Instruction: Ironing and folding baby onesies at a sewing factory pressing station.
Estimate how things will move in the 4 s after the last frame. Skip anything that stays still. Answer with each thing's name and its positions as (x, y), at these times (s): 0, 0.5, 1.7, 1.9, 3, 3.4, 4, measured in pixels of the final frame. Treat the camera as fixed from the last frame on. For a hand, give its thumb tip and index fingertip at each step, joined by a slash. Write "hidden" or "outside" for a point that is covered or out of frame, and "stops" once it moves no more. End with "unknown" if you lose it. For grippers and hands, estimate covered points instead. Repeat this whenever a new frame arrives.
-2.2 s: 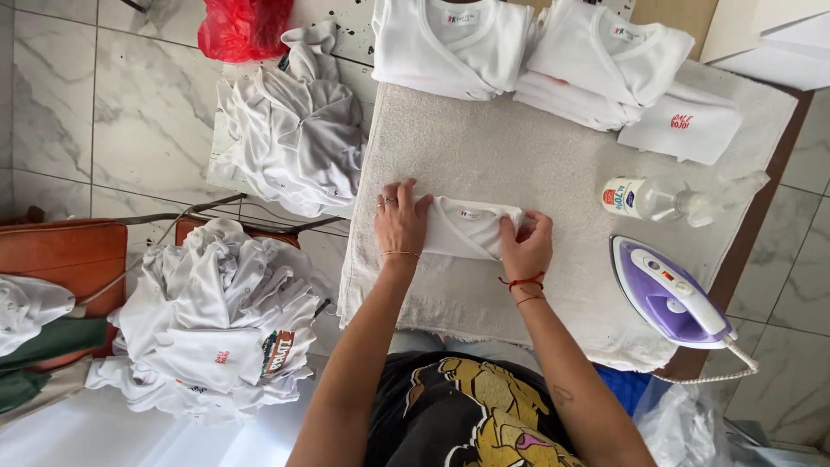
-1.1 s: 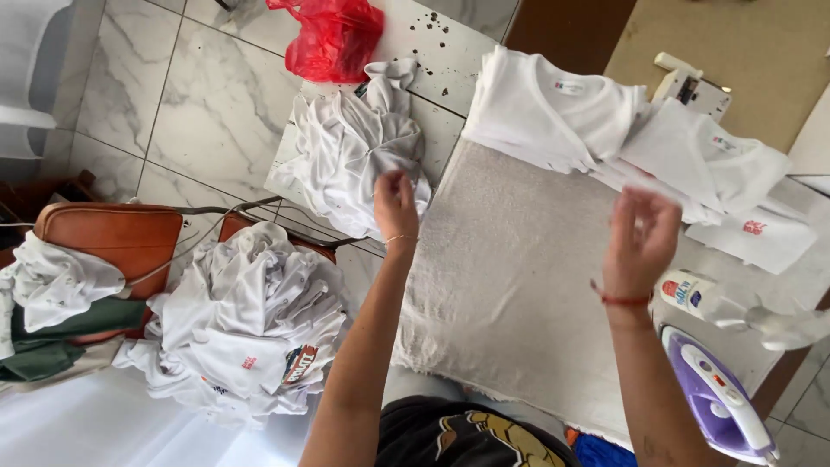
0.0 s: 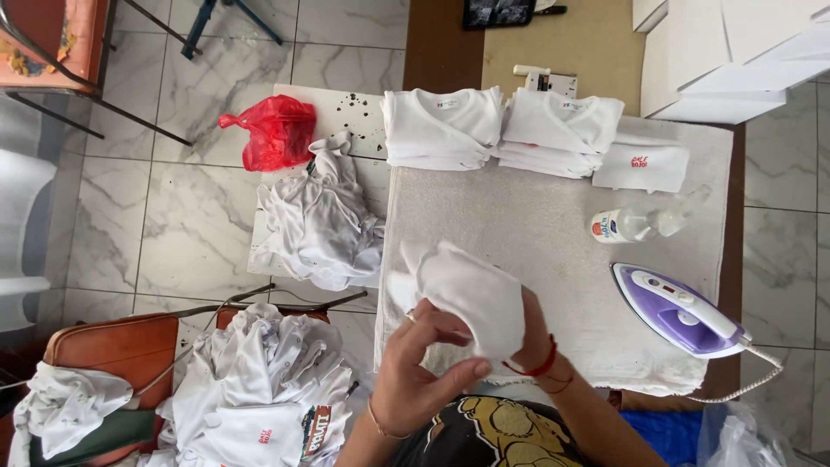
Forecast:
white onesie with teddy bear print: (464, 296) (535, 339) (482, 279) (481, 274) (490, 280) (485, 282) (479, 266)
purple and white iron: (677, 311) (677, 311) (677, 311) (677, 311) (677, 311) (651, 323) (521, 275)
left hand: (495, 367)/(471, 342) (510, 358)/(501, 349) (456, 292)/(447, 290) (480, 319)/(465, 323) (506, 263)/(498, 257) (523, 243)/(516, 240) (524, 222)/(523, 218)
right hand: (464, 322)/(468, 279) (558, 362)/(552, 329) (553, 307)/(557, 301) (526, 332)/(533, 317) (678, 318)/(721, 314) (656, 334)/(673, 311) (533, 266)/(550, 255)

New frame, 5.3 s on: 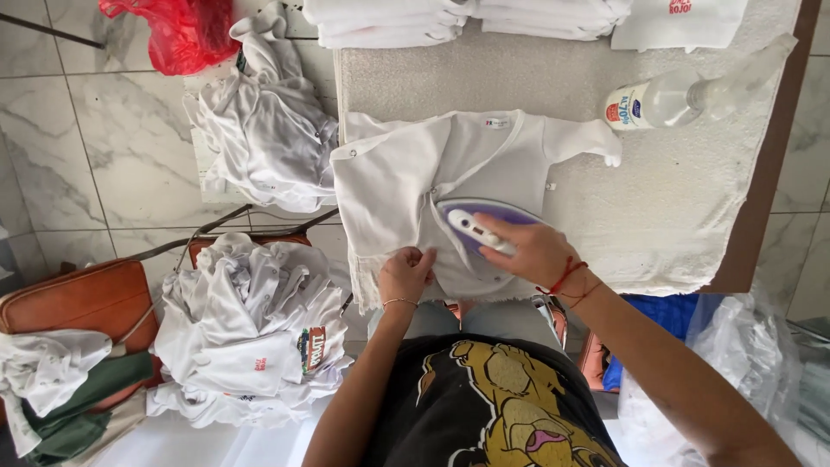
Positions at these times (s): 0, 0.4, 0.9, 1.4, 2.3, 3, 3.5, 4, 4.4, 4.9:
white onesie with teddy bear print: (454, 188) (453, 195) (450, 203) (466, 198) (468, 204) (489, 218) (624, 162) (464, 170) stops
purple and white iron: (493, 231) (499, 226) (541, 241) (611, 260) (674, 235) stops
clear spray bottle: (674, 100) (674, 100) (674, 100) (674, 100) (674, 100) (674, 100) (674, 100) (674, 100) (675, 93) (628, 309)
left hand: (435, 251)/(428, 264) (442, 268)/(431, 272) (423, 277)/(418, 278) (511, 286)/(501, 270) (338, 196)/(310, 175) (430, 196)/(474, 134) (560, 142)/(528, 139) (437, 246)/(448, 251) (521, 259)/(535, 243) (513, 320)/(503, 313)
right hand: (486, 252)/(476, 218) (497, 247)/(484, 214) (543, 276)/(509, 263) (603, 261)/(615, 227) (625, 220)/(638, 198) (486, 207)/(473, 206) (805, 150)/(795, 142) (561, 246)/(559, 241) (714, 62)/(774, 27) (621, 267)/(617, 250)

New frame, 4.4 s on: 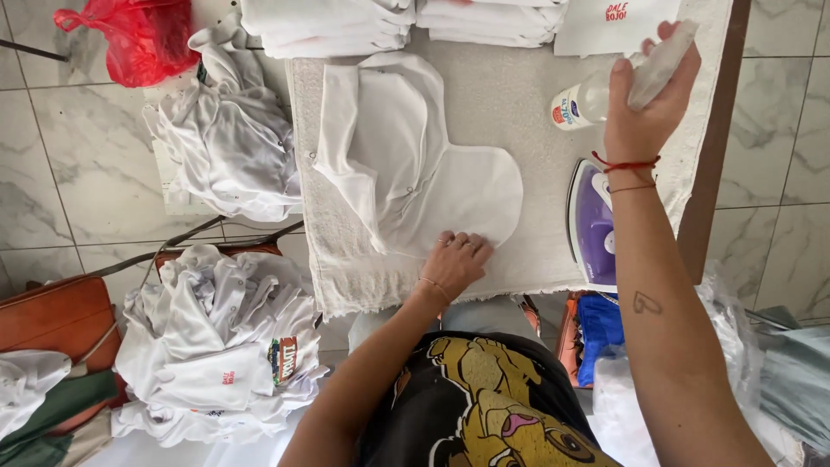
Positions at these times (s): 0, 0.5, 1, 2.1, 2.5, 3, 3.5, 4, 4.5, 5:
purple and white iron: (597, 227) (597, 227) (597, 227) (597, 227) (597, 227) (597, 227) (597, 227) (562, 239) (495, 223) (528, 218)
clear spray bottle: (607, 93) (577, 303) (584, 295) (625, 120) stops
left hand: (476, 259)/(489, 242) (468, 319)/(459, 313) (438, 319)/(430, 319) (449, 241)/(444, 258) (477, 250)/(468, 255) (484, 259)/(472, 263) (488, 266)/(483, 278) (397, 222)/(391, 227) (374, 224)/(369, 234) (375, 211)/(369, 218)
right hand: (625, 62)/(671, 29) (561, 261)/(557, 245) (550, 261)/(554, 256) (516, 199)/(522, 194) (538, 193)/(540, 176) (533, 199)/(547, 178) (609, 212)/(640, 208) (568, 244)/(609, 213) (505, 219)/(540, 215) (540, 212)/(574, 211)

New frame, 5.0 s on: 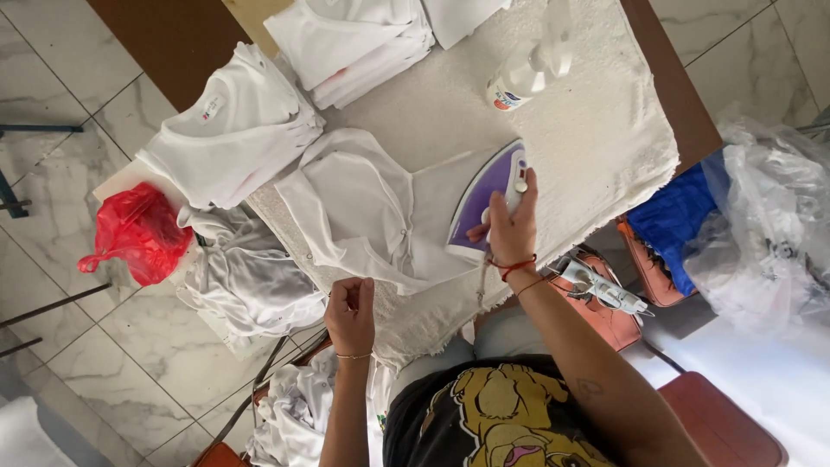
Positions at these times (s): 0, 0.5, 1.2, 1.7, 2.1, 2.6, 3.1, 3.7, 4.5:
purple and white iron: (493, 204) (502, 200) (537, 169) (491, 176) (514, 174) (522, 183) (494, 175) (517, 188) (478, 247)
left hand: (366, 279)/(365, 287) (371, 273)/(372, 283) (434, 166)/(427, 157) (421, 146)/(418, 148) (393, 214)/(392, 213) (394, 253)/(392, 253) (403, 264)/(402, 265) (404, 281)/(402, 282) (419, 289)/(416, 301)
right hand: (498, 194)/(529, 171) (509, 193)/(537, 171) (543, 169)/(550, 131) (486, 182)/(476, 149) (511, 183)/(498, 149) (525, 184)/(517, 152) (498, 175)/(489, 143) (521, 180)/(513, 150) (507, 260)/(471, 267)

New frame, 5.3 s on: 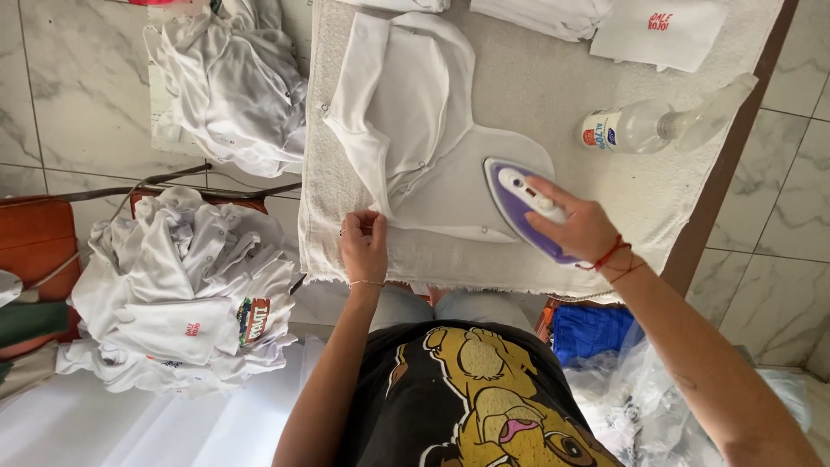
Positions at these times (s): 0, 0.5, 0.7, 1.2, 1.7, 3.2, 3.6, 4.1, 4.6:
purple and white iron: (532, 210) (564, 205) (559, 238) (637, 213) (637, 213) (637, 213) (532, 224) (543, 193) (543, 209)
clear spray bottle: (646, 126) (646, 126) (646, 126) (646, 126) (615, 278) (665, 128) stops
left hand: (383, 216)/(377, 220) (468, 254)/(473, 243) (469, 247)/(470, 251) (470, 255)/(484, 253) (440, 248)/(447, 245) (448, 250)/(445, 250) (330, 188)/(321, 188) (340, 181)/(330, 184) (341, 180)/(328, 187)
right hand: (530, 222)/(530, 183) (562, 204)/(581, 173) (556, 237)/(569, 209) (658, 141)/(760, 119) (636, 239)/(673, 201) (632, 205)/(692, 215) (532, 223)/(556, 196) (542, 189)/(566, 162) (546, 205)/(566, 180)

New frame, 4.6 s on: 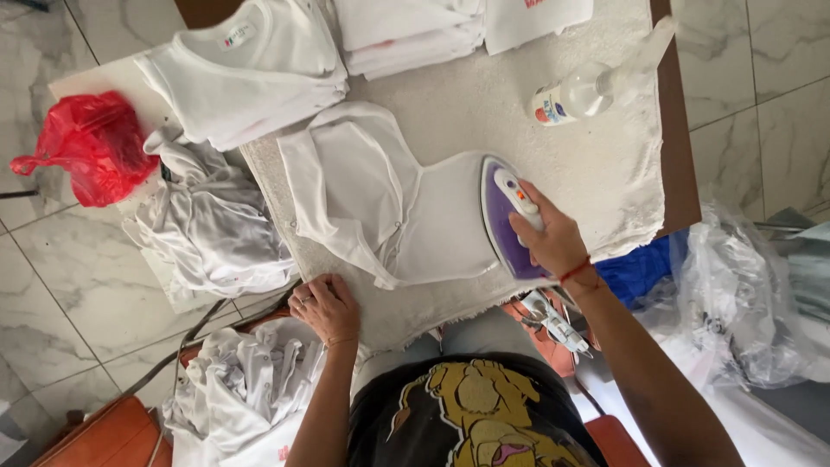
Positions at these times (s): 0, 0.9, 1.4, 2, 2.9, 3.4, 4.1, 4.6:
white onesie with teddy bear print: (392, 202) (392, 202) (397, 210) (389, 217) (432, 264) (409, 234) (425, 231) (434, 230)
purple and white iron: (514, 221) (530, 205) (591, 192) stops
left hand: (334, 276)/(327, 287) (335, 280)/(327, 291) (409, 287)/(374, 289) (403, 291)/(389, 292) (343, 239)/(320, 228) (381, 301)/(353, 291) (340, 234)/(332, 224) (398, 209)/(400, 208)
right hand: (514, 218)/(521, 184) (531, 202)/(535, 168) (591, 189)/(606, 155) (321, 223)/(324, 232) (467, 183)/(482, 165) (406, 266)/(390, 246) (455, 219)/(458, 214) (473, 206)/(476, 209)

